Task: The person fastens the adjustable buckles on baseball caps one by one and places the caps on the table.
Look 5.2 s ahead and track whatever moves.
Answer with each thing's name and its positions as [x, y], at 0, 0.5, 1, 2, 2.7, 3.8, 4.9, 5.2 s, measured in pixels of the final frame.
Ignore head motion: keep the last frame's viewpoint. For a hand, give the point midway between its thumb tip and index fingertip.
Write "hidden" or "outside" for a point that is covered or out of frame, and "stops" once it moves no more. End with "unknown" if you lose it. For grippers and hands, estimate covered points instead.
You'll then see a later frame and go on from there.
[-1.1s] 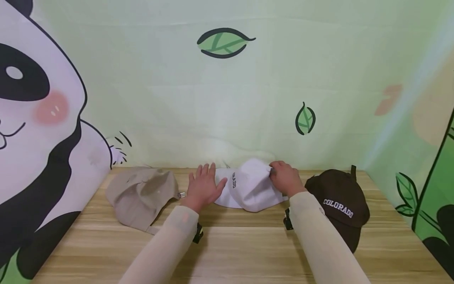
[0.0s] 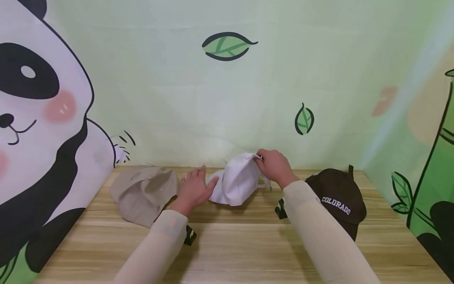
white baseball cap: [237, 181] [238, 177] [235, 172] [235, 165] [233, 165] [240, 168] [246, 163] [244, 163]
left hand: [210, 169] [210, 183] [221, 200] [250, 182] [228, 178] [225, 164] [228, 158] [225, 158]
right hand: [251, 159] [247, 153] [242, 148] [245, 145] [248, 151] [253, 171] [249, 185] [250, 183]

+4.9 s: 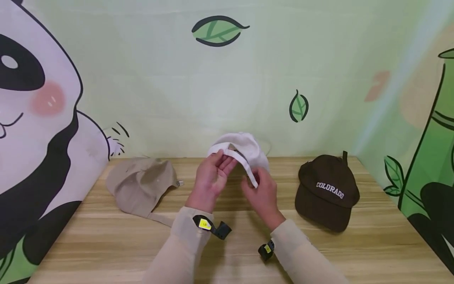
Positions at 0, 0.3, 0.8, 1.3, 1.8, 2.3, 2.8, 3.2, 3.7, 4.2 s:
white baseball cap: [240, 152] [239, 152] [233, 152] [231, 151] [227, 153] [224, 151] [221, 152] stops
left hand: [222, 149] [220, 149] [214, 151] [206, 154] [203, 156] [203, 157] [201, 159] [204, 159] stops

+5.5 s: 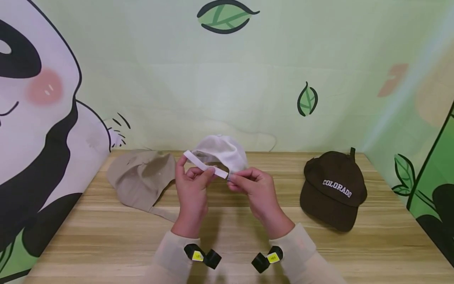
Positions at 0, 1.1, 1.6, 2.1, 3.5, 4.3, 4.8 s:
left hand: [203, 159] [202, 160] [205, 162] [209, 164] [211, 165] [212, 164] [218, 160]
right hand: [229, 173] [227, 173] [227, 173] [228, 173] [228, 177] [233, 174] [239, 169]

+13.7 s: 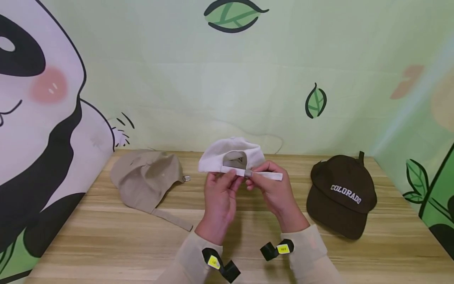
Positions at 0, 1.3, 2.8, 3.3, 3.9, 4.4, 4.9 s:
left hand: [229, 165] [229, 165] [229, 165] [227, 164] [227, 164] [219, 163] [216, 167]

